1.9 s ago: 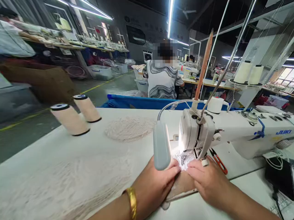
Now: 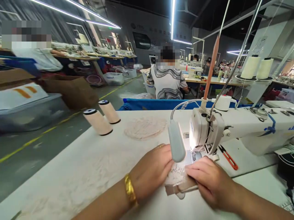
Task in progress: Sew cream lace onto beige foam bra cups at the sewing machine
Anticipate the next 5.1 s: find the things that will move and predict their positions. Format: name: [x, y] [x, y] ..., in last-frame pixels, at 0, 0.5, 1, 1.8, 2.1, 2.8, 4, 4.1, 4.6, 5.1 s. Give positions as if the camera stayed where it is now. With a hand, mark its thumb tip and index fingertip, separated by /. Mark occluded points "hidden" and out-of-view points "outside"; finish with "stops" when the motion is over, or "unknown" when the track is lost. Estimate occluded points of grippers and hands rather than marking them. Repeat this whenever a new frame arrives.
cream lace piece: [176, 174] [182, 184] [185, 174] [187, 176] [186, 178] [187, 181] [193, 170] [193, 169] [194, 165] [192, 162]
left hand: [173, 156]/[177, 165] [177, 172]/[175, 177] [190, 171]/[189, 171] [193, 171]/[192, 177] [193, 172]/[195, 169] [192, 169]/[184, 175] [189, 166]/[193, 172] [189, 165]/[193, 173] [190, 166]/[198, 166] [185, 166]/[188, 175]
right hand: [198, 180]/[183, 175] [192, 189]/[192, 197] [190, 182]/[198, 178] [196, 171]/[197, 174] [197, 170]/[198, 176] [198, 170]/[199, 176] [203, 166]/[197, 171] [203, 166]/[198, 171] [204, 167]/[196, 167] [200, 164]/[197, 169]

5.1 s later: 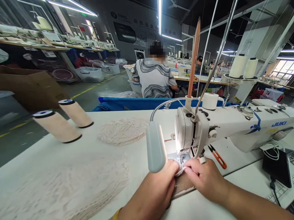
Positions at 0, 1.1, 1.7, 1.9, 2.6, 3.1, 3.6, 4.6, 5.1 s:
cream lace piece: [180, 167] [178, 165] [177, 163] [176, 160] [175, 153] [173, 182] [186, 171] stops
left hand: [172, 173]/[175, 182] [177, 176]/[184, 181] [173, 180]/[184, 184] [174, 176]/[182, 180] [175, 171]/[182, 169] [167, 166]/[173, 164] [175, 182]/[179, 186] [175, 181]/[179, 186] [175, 180]/[184, 183]
right hand: [188, 168]/[185, 174] [192, 173]/[190, 179] [193, 174]/[192, 182] [193, 172]/[190, 179] [191, 171]/[182, 172] [191, 186]/[186, 189] [196, 175]/[190, 179] [198, 173]/[188, 175] [197, 170]/[189, 174]

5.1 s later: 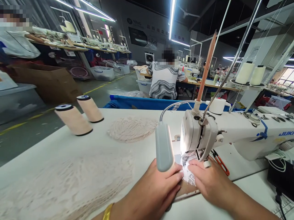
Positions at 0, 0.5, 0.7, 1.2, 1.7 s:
cream lace piece: [189, 172] [188, 169] [187, 167] [186, 160] [194, 161]
left hand: [177, 182]/[186, 186] [178, 182]/[182, 188] [177, 178]/[183, 185] [176, 172]/[185, 167] [191, 194]/[188, 201]
right hand: [199, 174]/[191, 177] [198, 179]/[189, 183] [199, 178]/[190, 181] [191, 168]/[188, 167] [199, 167]/[199, 176]

